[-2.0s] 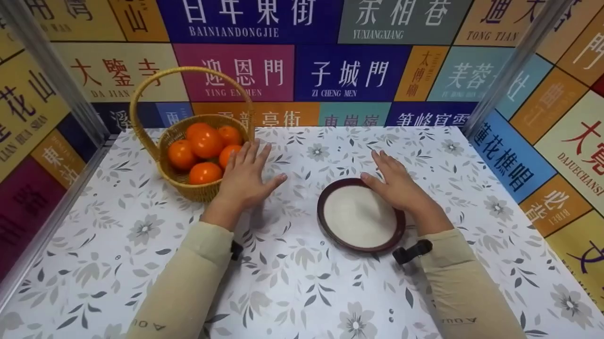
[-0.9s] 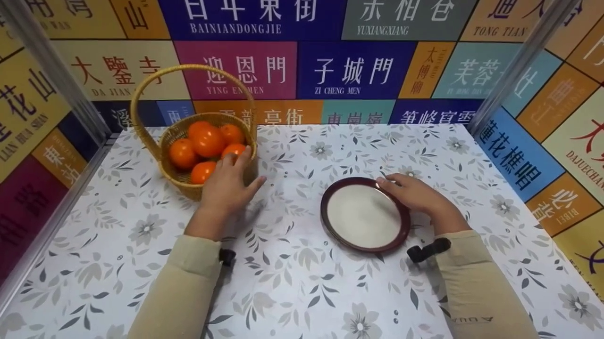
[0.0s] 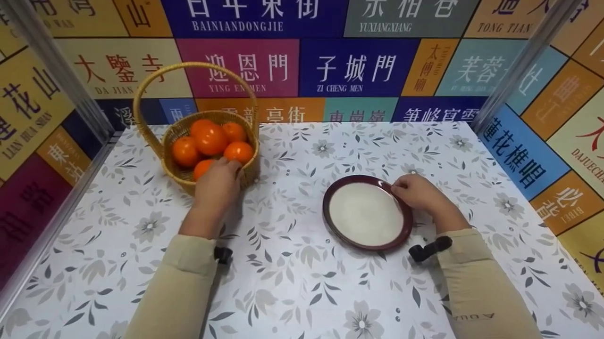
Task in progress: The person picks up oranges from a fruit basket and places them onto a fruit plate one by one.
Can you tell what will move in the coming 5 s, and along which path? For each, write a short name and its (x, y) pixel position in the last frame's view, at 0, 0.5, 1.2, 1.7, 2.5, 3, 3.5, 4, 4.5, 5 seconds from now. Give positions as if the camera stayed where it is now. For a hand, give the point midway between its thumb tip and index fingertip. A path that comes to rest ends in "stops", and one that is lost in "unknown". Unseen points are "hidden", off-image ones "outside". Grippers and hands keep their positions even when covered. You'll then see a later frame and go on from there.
wicker basket with handle: (205, 149) (205, 148) (207, 150) (212, 153) (220, 157) (225, 158) (229, 159) (235, 160) (241, 161) (247, 164)
orange: (211, 139) (211, 139) (211, 139) (218, 144) (225, 149) (230, 151) (234, 151) (240, 153) (246, 154) (251, 156)
orange: (239, 153) (239, 153) (239, 153) (246, 158) (254, 163) (258, 165) (263, 167) (267, 168) (273, 171) (279, 174)
left hand: (248, 167) (247, 167) (249, 169) (256, 175) (264, 181) (269, 184) (272, 187) (277, 189) (281, 191) (286, 194)

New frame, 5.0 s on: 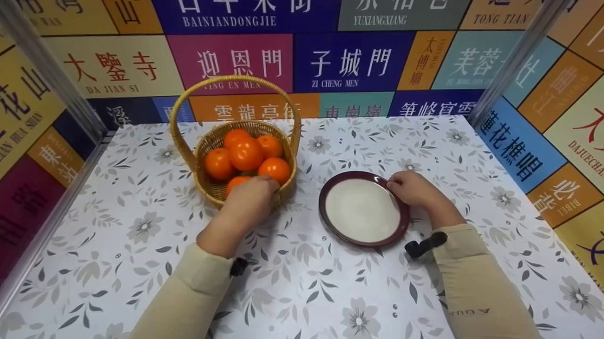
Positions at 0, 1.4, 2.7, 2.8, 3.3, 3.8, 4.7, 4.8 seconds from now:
wicker basket with handle: (242, 162) (257, 167) stops
orange: (245, 154) (261, 161) stops
orange: (274, 171) (286, 181) (289, 186) stops
left hand: (281, 192) (286, 205) (293, 207) (291, 206) (290, 171) (285, 146) (282, 152) (282, 152)

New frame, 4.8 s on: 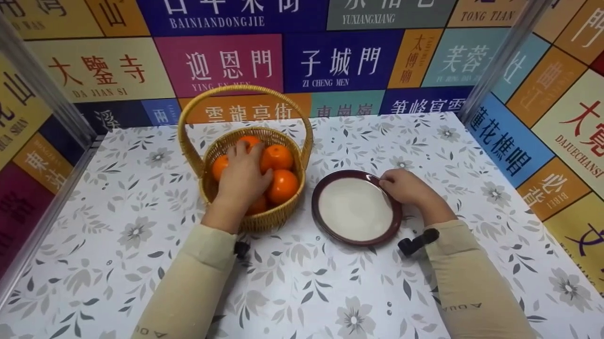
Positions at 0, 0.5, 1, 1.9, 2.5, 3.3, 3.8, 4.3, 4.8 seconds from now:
orange: (251, 164) (254, 161) (266, 158) (299, 160) (324, 168) (340, 179) stops
left hand: (274, 153) (272, 151) (283, 149) (318, 152) (340, 161) (357, 172) stops

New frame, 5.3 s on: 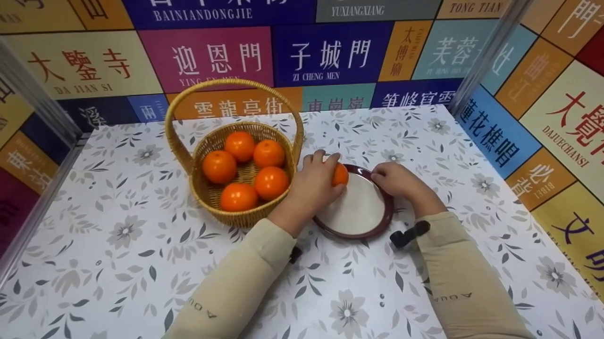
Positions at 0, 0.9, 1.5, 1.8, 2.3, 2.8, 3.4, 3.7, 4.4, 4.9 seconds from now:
orange: (332, 176) (326, 207) stops
left hand: (348, 166) (321, 158) (294, 155) (289, 164) (288, 170) (287, 173) (286, 174) (286, 174) (286, 170) (290, 166)

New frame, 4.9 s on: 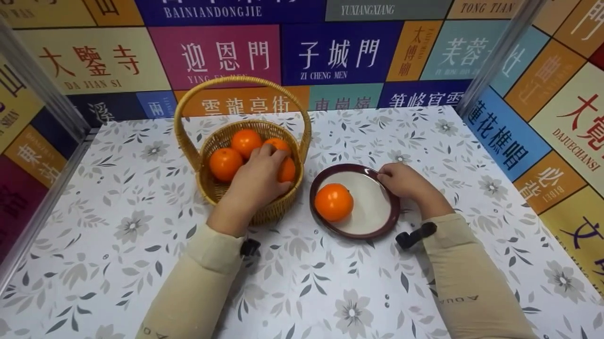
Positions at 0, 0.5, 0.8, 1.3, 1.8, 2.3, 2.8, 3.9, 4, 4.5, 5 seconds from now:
orange: (279, 170) (284, 168) (287, 167) (294, 168) (307, 170) (327, 171) (340, 173) (339, 176) (338, 176) (340, 176) (344, 175)
left hand: (297, 164) (301, 161) (305, 160) (312, 161) (323, 164) (342, 166) (352, 168) stops

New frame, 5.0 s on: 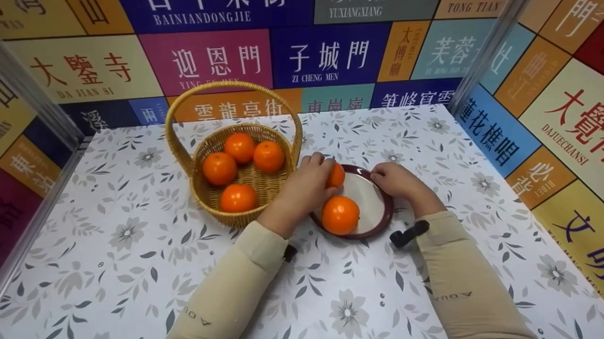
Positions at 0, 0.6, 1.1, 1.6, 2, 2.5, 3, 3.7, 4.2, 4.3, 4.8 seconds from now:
left hand: (343, 173) (327, 166) (295, 165) (270, 164) (257, 165) (256, 180) (258, 185) (258, 190) (257, 188) stops

